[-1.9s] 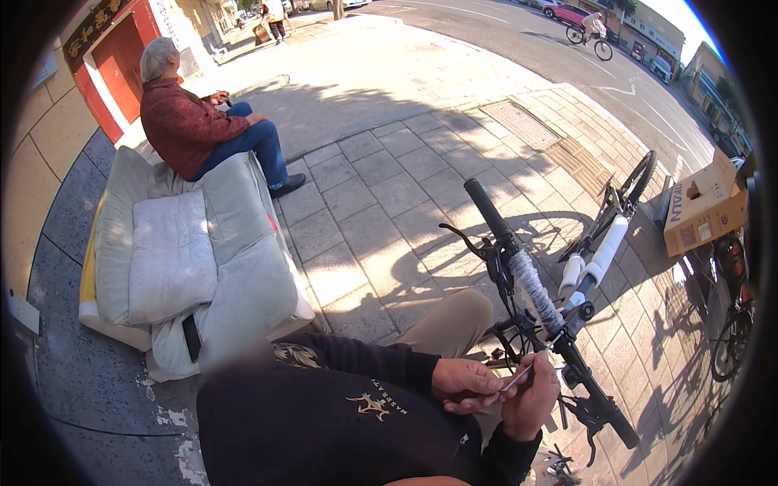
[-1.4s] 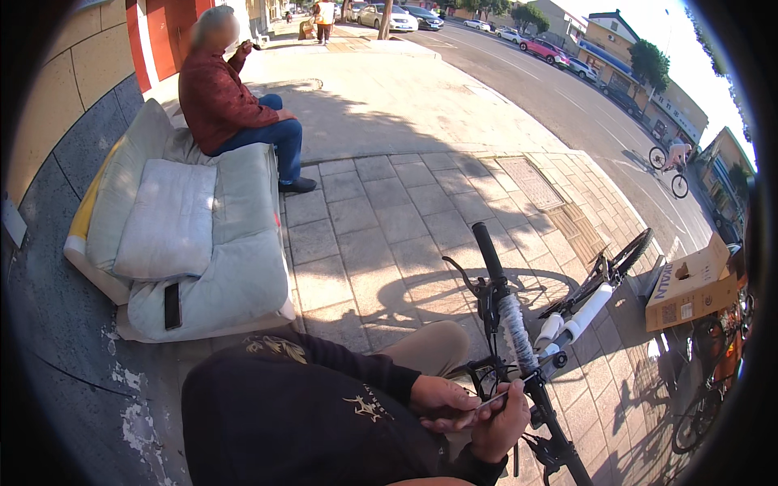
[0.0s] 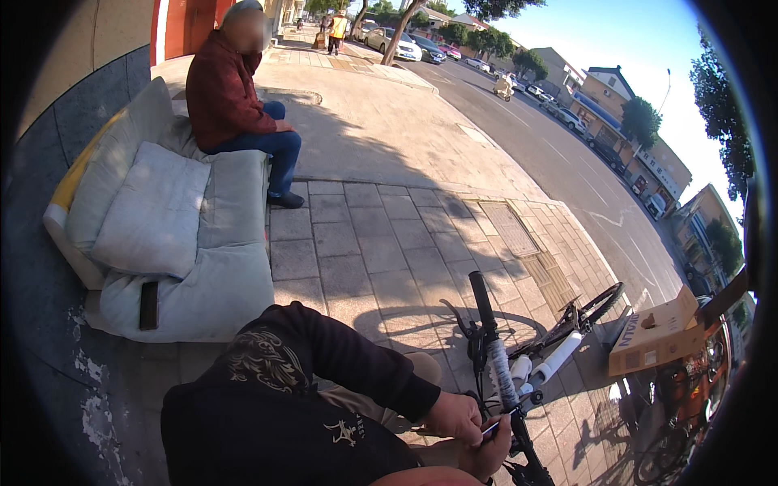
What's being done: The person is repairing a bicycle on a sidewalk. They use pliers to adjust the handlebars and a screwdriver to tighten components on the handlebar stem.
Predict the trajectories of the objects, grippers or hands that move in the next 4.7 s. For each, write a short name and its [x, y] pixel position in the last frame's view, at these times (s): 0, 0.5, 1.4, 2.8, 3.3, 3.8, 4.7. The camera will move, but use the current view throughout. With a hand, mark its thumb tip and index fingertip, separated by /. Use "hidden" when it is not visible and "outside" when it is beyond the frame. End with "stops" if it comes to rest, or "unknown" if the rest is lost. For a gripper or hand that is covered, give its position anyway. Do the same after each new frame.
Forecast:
long silver hex key: [495, 425] [488, 432] [465, 440] [473, 447] [471, 425] [460, 411] [452, 427]
left hand: [482, 442]/[461, 446] [499, 210]/[502, 166] [441, 85]/[435, 62] [443, 457]/[435, 450] [435, 438]/[437, 431] [426, 429]/[431, 425] [429, 437]/[425, 435]
right hand: [508, 418]/[492, 424] [507, 421]/[491, 428] [485, 432]/[475, 429] [484, 444]/[466, 446] [452, 429]/[447, 426] [447, 416]/[434, 417] [465, 426]/[448, 427]

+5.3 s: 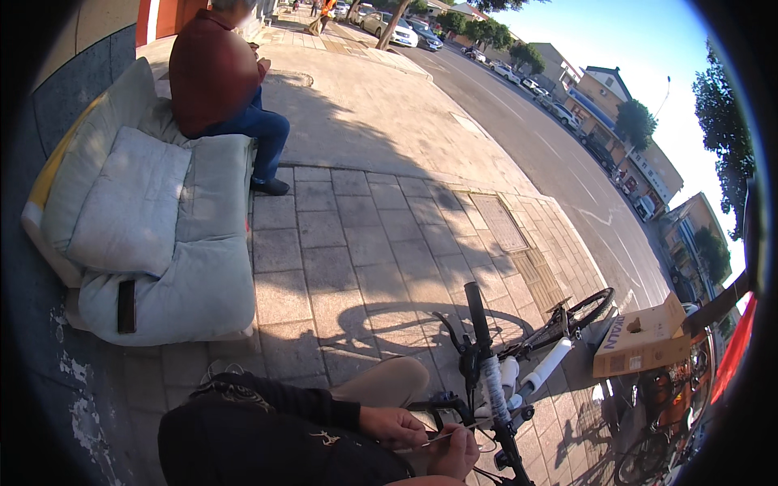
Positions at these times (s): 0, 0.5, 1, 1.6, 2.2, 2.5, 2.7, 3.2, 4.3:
left hand: [424, 438]/[408, 447] [425, 430]/[414, 444] [423, 417]/[419, 429] [464, 95]/[443, 85] [431, 67]/[400, 59] [430, 77]/[399, 57] [435, 77]/[406, 58] [425, 87]/[397, 71] [429, 98]/[402, 77]
right hand: [461, 428]/[443, 429] [442, 429]/[428, 427] [465, 433]/[449, 432] [454, 439]/[438, 438] [449, 438]/[434, 437] [444, 439]/[430, 437] [444, 439]/[431, 436] [437, 440]/[429, 437] [424, 447]/[436, 463]

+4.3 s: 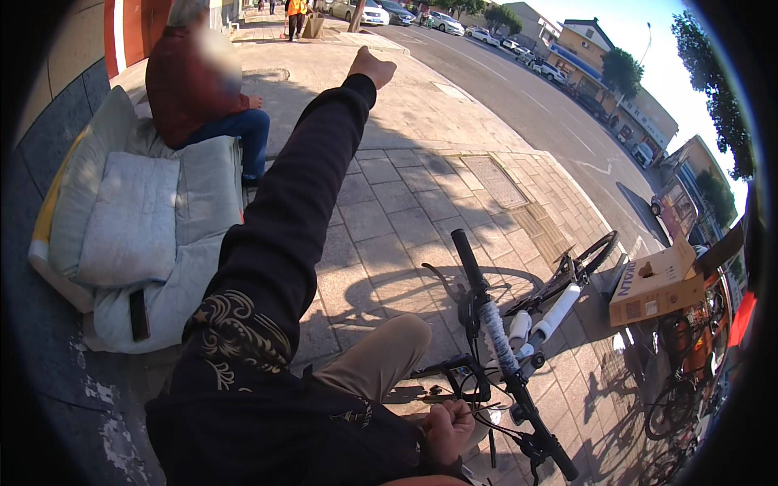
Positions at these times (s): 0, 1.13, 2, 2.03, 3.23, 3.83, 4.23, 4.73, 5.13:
long silver hex key: [457, 407] [467, 397] [456, 381] [455, 380] [425, 362] [360, 153] [296, 51] [291, 88] [431, 244]
left hand: [391, 65]/[364, 50] [464, 389]/[470, 378] [435, 384]/[432, 399] [434, 384]/[432, 399] [407, 362]/[424, 368] [342, 175]/[351, 186] [292, 62]/[298, 66] [285, 104]/[293, 107] [391, 255]/[398, 275]
right hand: [435, 407]/[449, 422] [472, 395]/[451, 398] [458, 379]/[440, 376] [455, 378]/[438, 374] [429, 352]/[413, 358] [404, 348]/[392, 353] [403, 355]/[387, 365] [403, 362]/[386, 384] [429, 349]/[423, 342]

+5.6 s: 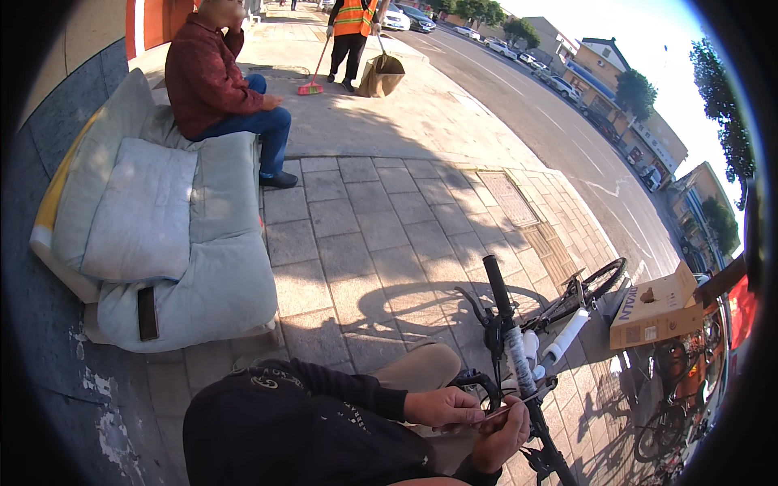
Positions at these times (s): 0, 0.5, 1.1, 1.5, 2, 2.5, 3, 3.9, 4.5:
long silver hex key: [498, 412] [512, 431] [498, 429] [494, 431] [486, 433] [481, 415] stops
left hand: [480, 414]/[474, 427] [491, 433]/[484, 444] [476, 426]/[468, 441] [471, 434]/[462, 447] [459, 440]/[443, 449] [444, 419]/[431, 435] [461, 425]/[451, 439] stops
right hand: [524, 405]/[508, 402] [539, 424]/[519, 419] [507, 427]/[514, 417] [511, 426]/[499, 423] [500, 428]/[487, 428] [487, 415]/[473, 414] [499, 412]/[486, 413] stops

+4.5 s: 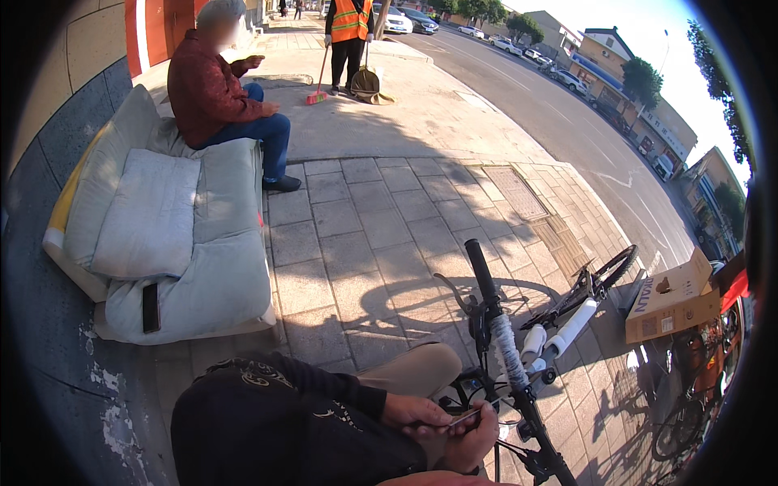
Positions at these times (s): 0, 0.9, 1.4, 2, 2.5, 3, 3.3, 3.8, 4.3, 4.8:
long silver hex key: [469, 416] [469, 412] [468, 413] [465, 402] [469, 401] [470, 401] [484, 403] [479, 401] [472, 407] [471, 402]
left hand: [452, 419]/[439, 434] [447, 415]/[429, 427] [443, 419]/[429, 432] [428, 401]/[418, 418] [361, 80]/[356, 82] [444, 161]/[456, 177] [458, 391]/[455, 391] [455, 407]/[447, 420] [450, 401]/[441, 418] [442, 404]/[433, 419]
right hand: [492, 407]/[477, 407] [488, 407]/[476, 408] [485, 408]/[470, 410] [464, 404]/[448, 408] [463, 407]/[447, 410] [462, 407]/[447, 410] [475, 405]/[461, 406] [476, 405]/[464, 404] [484, 403]/[468, 402] [475, 403]/[463, 398]

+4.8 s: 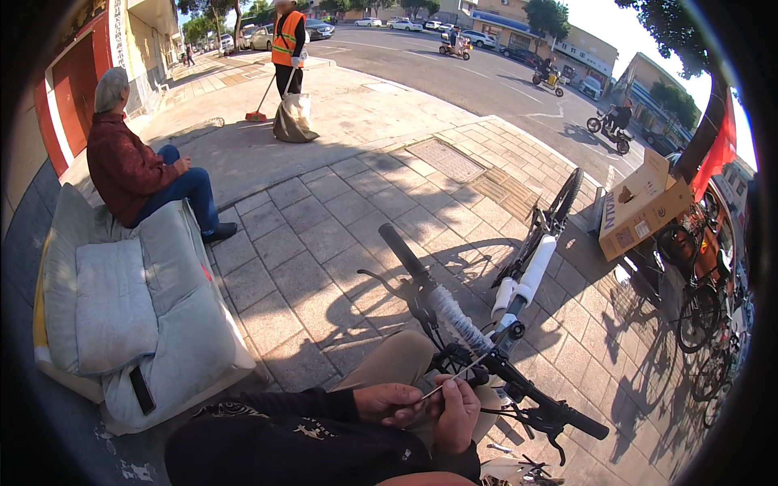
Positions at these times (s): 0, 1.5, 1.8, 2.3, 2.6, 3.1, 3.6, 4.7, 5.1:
long silver hex key: [447, 382] [449, 391] [445, 388] [447, 395] [451, 390] [450, 390] [452, 388] [460, 399] [461, 402]
left hand: [418, 391]/[416, 409] [414, 405]/[401, 429] [413, 401]/[403, 426] [426, 402]/[421, 421] [427, 396]/[417, 424] [432, 394]/[419, 421] [439, 409]/[415, 418] [432, 416]/[415, 441] [438, 415]/[424, 436]
right hand: [450, 381]/[437, 380] [449, 391]/[433, 394] [450, 389]/[433, 393] [464, 382]/[449, 388] [468, 380]/[451, 384] [468, 379]/[451, 382] [466, 378]/[450, 380] [468, 393]/[452, 396] [473, 391]/[458, 396]

